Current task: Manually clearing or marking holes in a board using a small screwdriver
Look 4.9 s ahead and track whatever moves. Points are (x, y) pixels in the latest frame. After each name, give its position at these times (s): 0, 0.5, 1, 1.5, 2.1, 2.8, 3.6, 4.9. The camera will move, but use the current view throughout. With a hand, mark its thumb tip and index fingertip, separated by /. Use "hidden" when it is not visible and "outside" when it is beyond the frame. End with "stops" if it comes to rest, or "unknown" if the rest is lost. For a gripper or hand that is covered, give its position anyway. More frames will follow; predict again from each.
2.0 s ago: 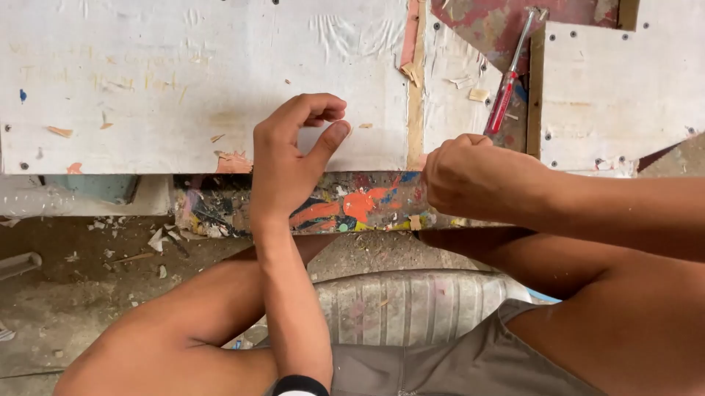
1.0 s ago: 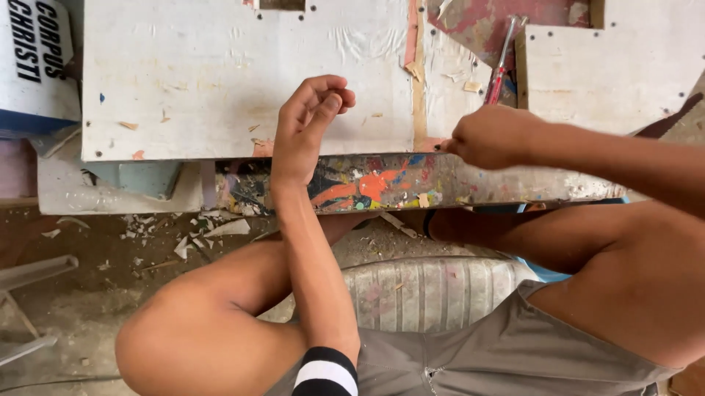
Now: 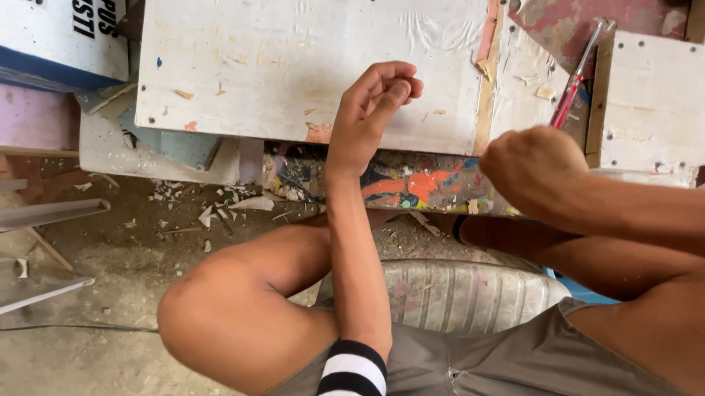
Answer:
black drill bit: hidden hidden hidden hidden (552, 131) (542, 131) (518, 141) (520, 137)
left hand: (405, 89)/(417, 73) (404, 84)/(412, 75) (392, 78)/(399, 66) (389, 72)/(398, 61) (383, 73)/(392, 70) (481, 130)/(472, 117) (466, 118)/(477, 109) (505, 138)/(488, 146)
right hand: (533, 155)/(530, 179) (503, 150)/(532, 159) (514, 137)/(534, 147) (522, 161)/(522, 173) (532, 114)/(553, 152) (583, 131)/(556, 132) (568, 137)/(561, 141) (559, 115)/(580, 136)

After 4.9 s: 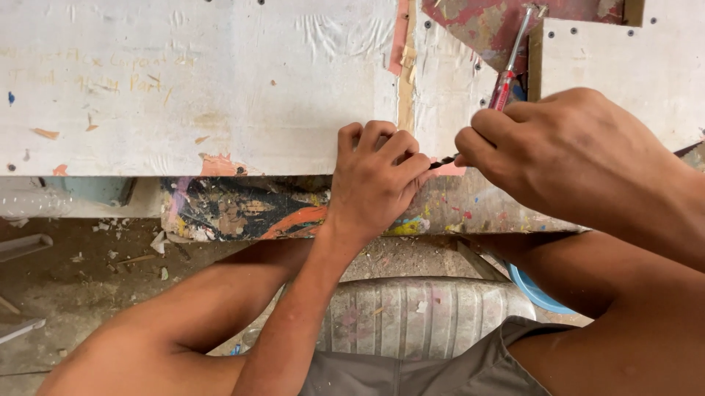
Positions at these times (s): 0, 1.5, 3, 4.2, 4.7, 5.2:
left hand: (433, 161)/(416, 171) (416, 164)/(435, 158) (494, 153)/(498, 134) (484, 152)/(485, 184) (478, 156)/(432, 172) (478, 162)/(460, 195)
right hand: (485, 134)/(509, 159) (456, 153)/(508, 175) unknown

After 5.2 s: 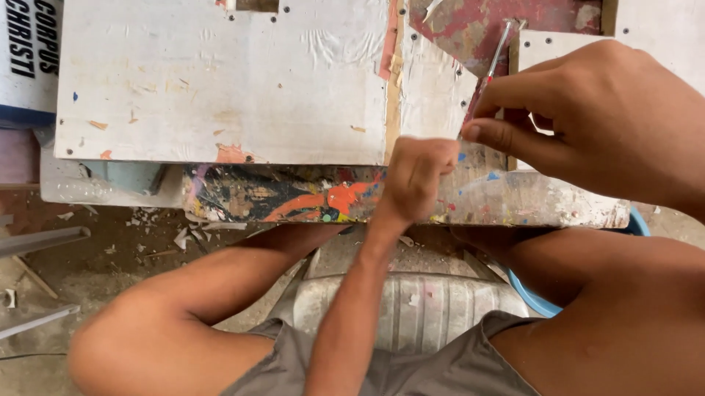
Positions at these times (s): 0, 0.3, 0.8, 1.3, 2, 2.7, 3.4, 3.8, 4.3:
black drill bit: hidden hidden hidden hidden hidden (412, 155) (430, 147) hidden hidden
left hand: (443, 150)/(433, 181) (420, 130)/(407, 163) (488, 144)/(453, 178) (401, 134)/(421, 163) (424, 148)/(445, 163) (411, 113)/(422, 153) (421, 112)/(431, 156) (411, 119)/(444, 155) (417, 98)/(427, 155)
right hand: (473, 135)/(484, 131) (482, 130)/(491, 126) (484, 131)/(492, 128) (495, 136)/(502, 136) (494, 140)/(514, 138) (489, 138)/(496, 133) (459, 149)/(453, 148) (445, 146)/(448, 160) (428, 138)/(444, 157)

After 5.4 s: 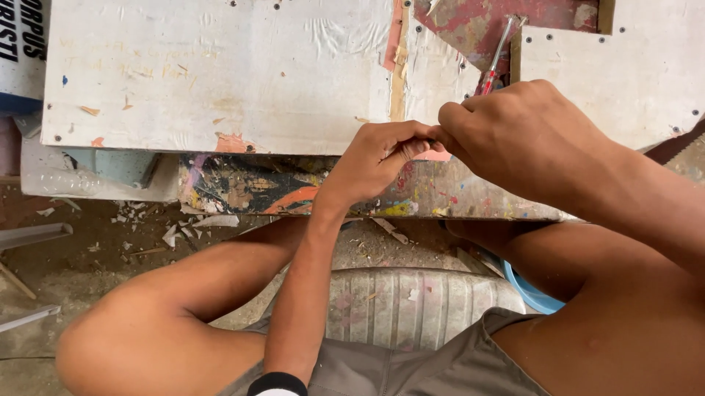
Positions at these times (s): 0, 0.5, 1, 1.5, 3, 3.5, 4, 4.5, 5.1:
black drill bit: hidden hidden (433, 129) hidden (428, 143) (427, 145) hidden hidden (423, 146)
left hand: (428, 144)/(449, 136) (436, 148)/(435, 145) (425, 136)/(433, 142) (426, 141)/(436, 151) (436, 154)/(424, 152) (428, 152)/(439, 139) (418, 147)/(432, 152) (423, 148)/(441, 150) (420, 151)/(430, 155)
right hand: (447, 131)/(486, 140) (431, 128)/(473, 147) (455, 127)/(472, 131) (467, 120)/(467, 138) (466, 124)/(477, 141) (446, 126)/(470, 142) (435, 126)/(477, 143) (445, 126)/(469, 141) (425, 126)/(476, 150)

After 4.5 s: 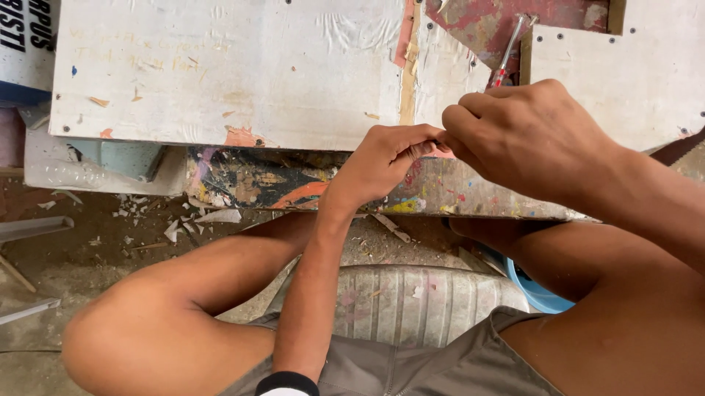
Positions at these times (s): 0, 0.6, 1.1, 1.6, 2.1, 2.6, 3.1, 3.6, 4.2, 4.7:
black drill bit: hidden (434, 143) (436, 145) (438, 147) (439, 143) (443, 143) (437, 143) (438, 146) (451, 139) (468, 108)
left hand: (435, 145)/(453, 146) (432, 147)/(442, 151) (433, 148)/(452, 149) (434, 144)/(444, 151) (428, 147)/(453, 142) (433, 148)/(449, 137) (426, 143)/(445, 145) (432, 146)/(451, 143) (418, 131)/(434, 118) (410, 130)/(427, 116)
right hand: (458, 123)/(482, 138) (438, 122)/(487, 147) (465, 123)/(480, 140) (442, 130)/(490, 144) (476, 115)/(489, 139) (449, 116)/(500, 152) (483, 119)/(485, 142) (479, 125)/(484, 148) (453, 104)/(523, 145) (479, 100)/(529, 114)

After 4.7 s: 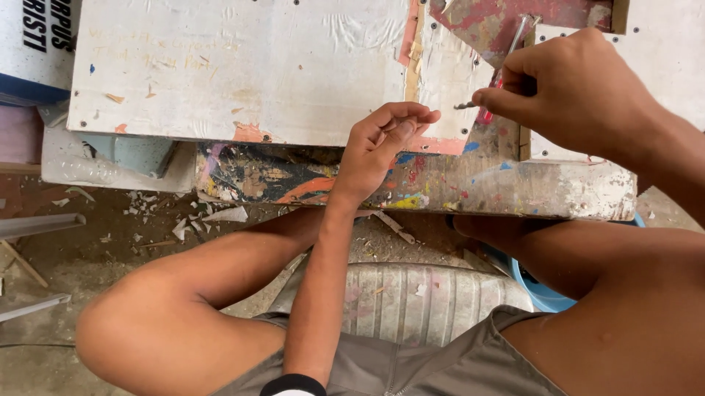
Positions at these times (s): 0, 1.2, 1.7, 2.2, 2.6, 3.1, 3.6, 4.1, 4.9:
black drill bit: (468, 105) (449, 127) (447, 125) (449, 124) (451, 127) (440, 134) (438, 140) (435, 139) (441, 133)
left hand: (411, 124)/(428, 111) (418, 127)/(428, 111) (416, 124)/(428, 111) (432, 140)/(442, 127) (426, 142)/(442, 133) (423, 149)/(428, 139) (412, 147)/(431, 142) (418, 143)/(434, 140) (422, 143)/(430, 139)
right hand: (479, 97)/(528, 109) (460, 127)/(467, 112) (458, 122)/(464, 104) (458, 123)/(465, 107) (467, 123)/(471, 113) (479, 109)/(489, 131) (479, 118)/(490, 141) (474, 118)/(484, 135) (450, 132)/(480, 123)

